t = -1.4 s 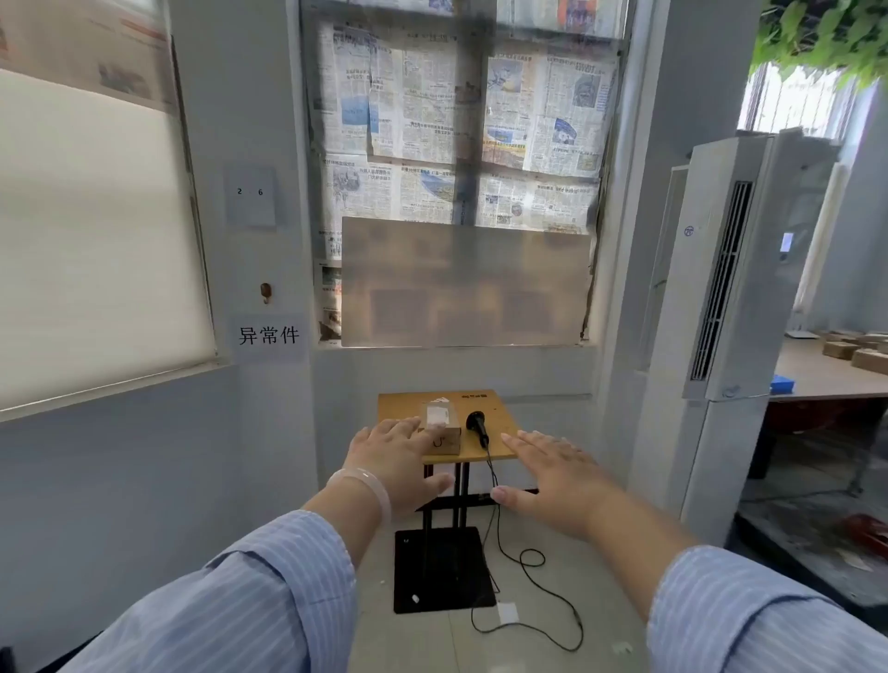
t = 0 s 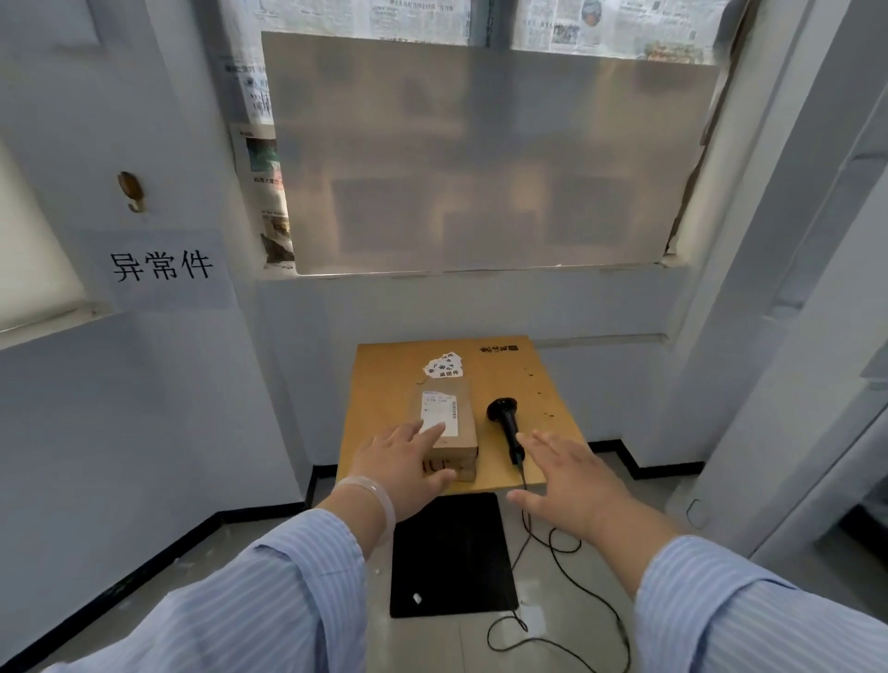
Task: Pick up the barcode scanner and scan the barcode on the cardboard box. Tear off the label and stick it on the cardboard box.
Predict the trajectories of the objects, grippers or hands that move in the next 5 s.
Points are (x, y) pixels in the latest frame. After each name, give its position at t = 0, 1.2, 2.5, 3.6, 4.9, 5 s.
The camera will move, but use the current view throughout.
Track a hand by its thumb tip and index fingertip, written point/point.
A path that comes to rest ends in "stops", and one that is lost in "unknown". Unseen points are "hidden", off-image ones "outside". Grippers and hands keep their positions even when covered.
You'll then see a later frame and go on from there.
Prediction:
brown cardboard box: (445, 429) (448, 421) (449, 374) (455, 418) stops
black barcode scanner: (506, 426) (504, 420) (470, 353) (509, 430) stops
left hand: (456, 464)/(444, 415) (443, 425)/(418, 395) (449, 380)/(425, 348) (454, 412)/(413, 385) (437, 373)/(435, 373) (435, 368)/(434, 371)
right hand: (506, 488)/(519, 426) (495, 420)/(507, 385) (460, 347)/(468, 324) (491, 407)/(512, 391) (461, 367)/(458, 362) (462, 365)/(460, 360)

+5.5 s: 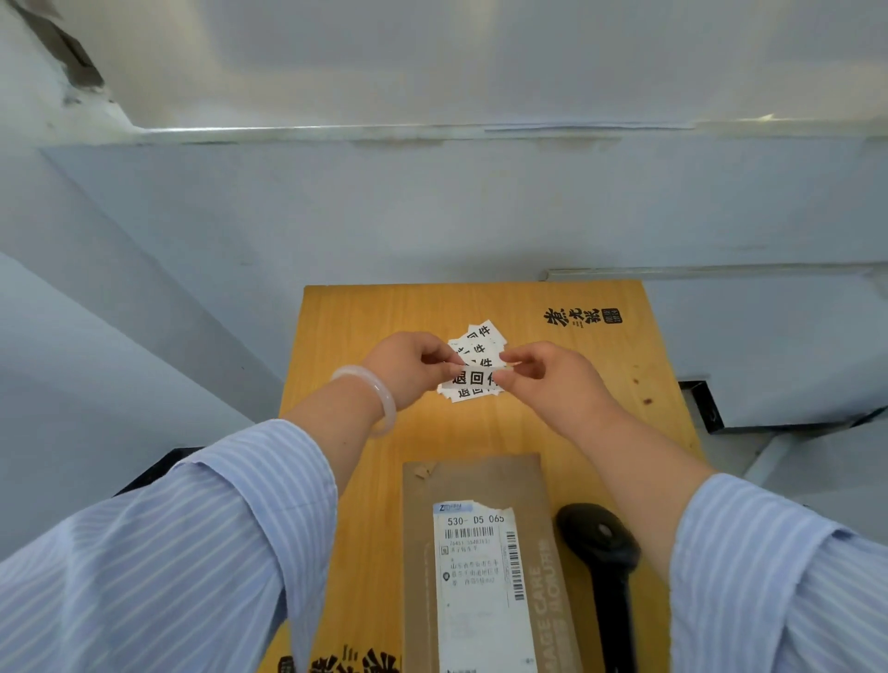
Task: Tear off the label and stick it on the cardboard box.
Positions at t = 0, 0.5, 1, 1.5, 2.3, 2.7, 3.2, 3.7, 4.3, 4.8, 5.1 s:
white label with Chinese characters: (475, 376) (524, 444) (589, 521) (608, 552) (530, 572) (503, 564) (527, 543) (507, 587) (487, 513) (483, 489) (482, 486)
left hand: (461, 365)/(463, 366) (459, 416)/(474, 430) (481, 491)/(496, 492) (493, 515)/(511, 529) (530, 524)/(524, 536) (425, 529)/(428, 559) (320, 544)/(299, 566) (482, 555)/(509, 559) (460, 497)/(475, 500) (450, 471)/(464, 488) (453, 469)/(444, 491)
right hand: (494, 371)/(498, 356) (551, 416)/(550, 404) (628, 460)/(620, 456) (653, 489)/(641, 478) (528, 525)/(535, 513) (571, 500)/(564, 514) (573, 514)/(565, 519) (513, 534)/(519, 557) (542, 496)/(541, 489) (515, 473)/(516, 477) (509, 468)/(517, 476)

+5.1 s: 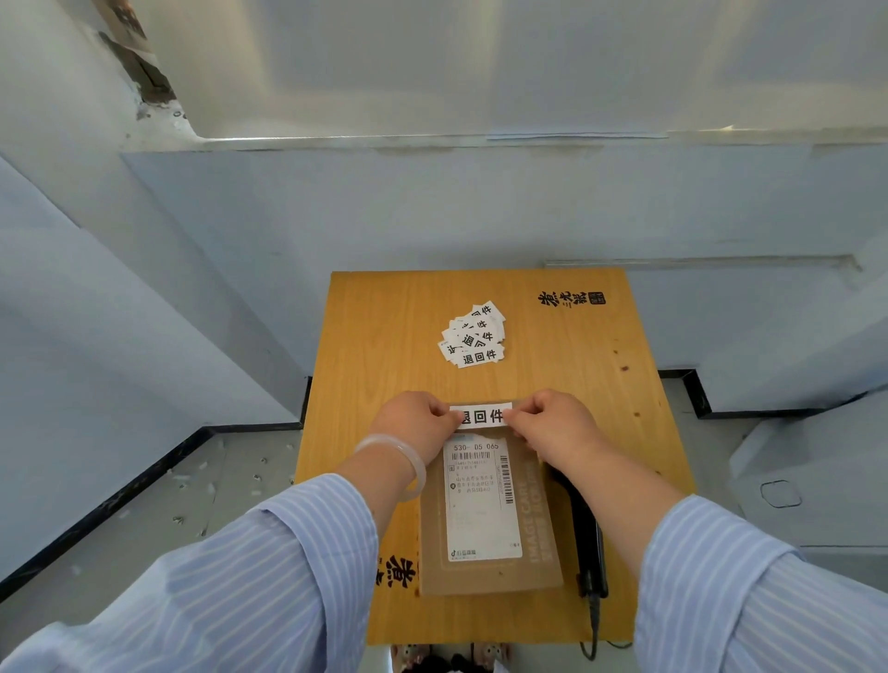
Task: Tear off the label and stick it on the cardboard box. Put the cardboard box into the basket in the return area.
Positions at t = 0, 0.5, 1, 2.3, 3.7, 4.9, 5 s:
brown cardboard box: (487, 500) (487, 500) (487, 500) (522, 336) hidden hidden hidden
white label with Chinese characters: (481, 416) (483, 417) (483, 417) (542, 224) hidden hidden hidden
left hand: (459, 408)/(452, 424) (458, 409)/(444, 423) (452, 402)/(435, 412) (523, 397)/(479, 264) unknown
right hand: (504, 408)/(510, 415) (506, 410)/(513, 417) (507, 409)/(534, 425) (529, 391)/(587, 253) unknown

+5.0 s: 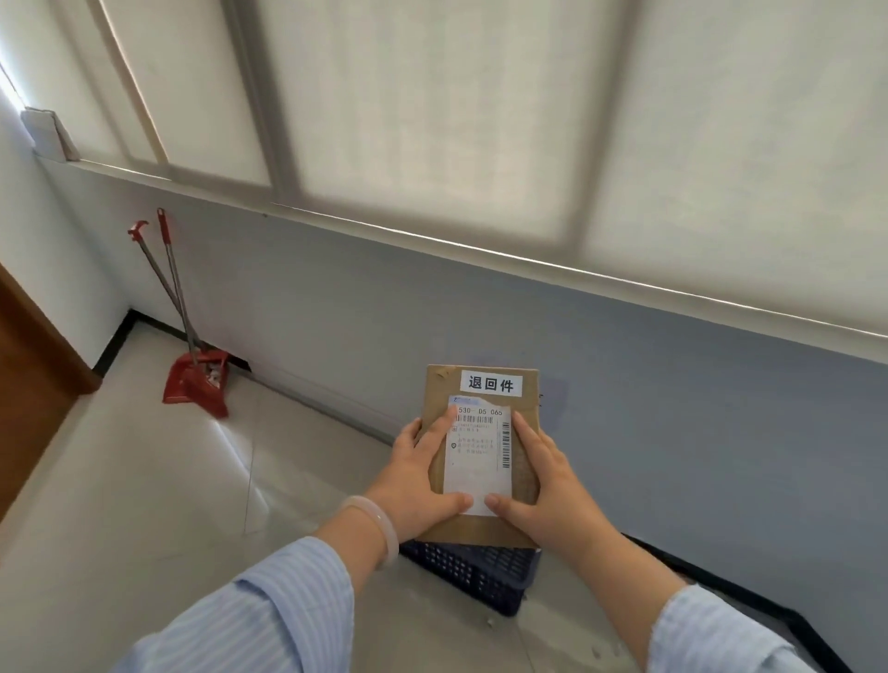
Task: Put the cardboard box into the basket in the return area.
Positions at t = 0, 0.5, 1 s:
brown cardboard box: (480, 457) (479, 429) (477, 461)
white label with Chinese characters: (491, 383) (497, 379) (493, 427)
left hand: (470, 496)/(455, 404) (466, 451)/(468, 387) (465, 472)/(467, 428)
right hand: (483, 495)/(515, 407) (478, 456)/(509, 400) (474, 474)/(498, 444)

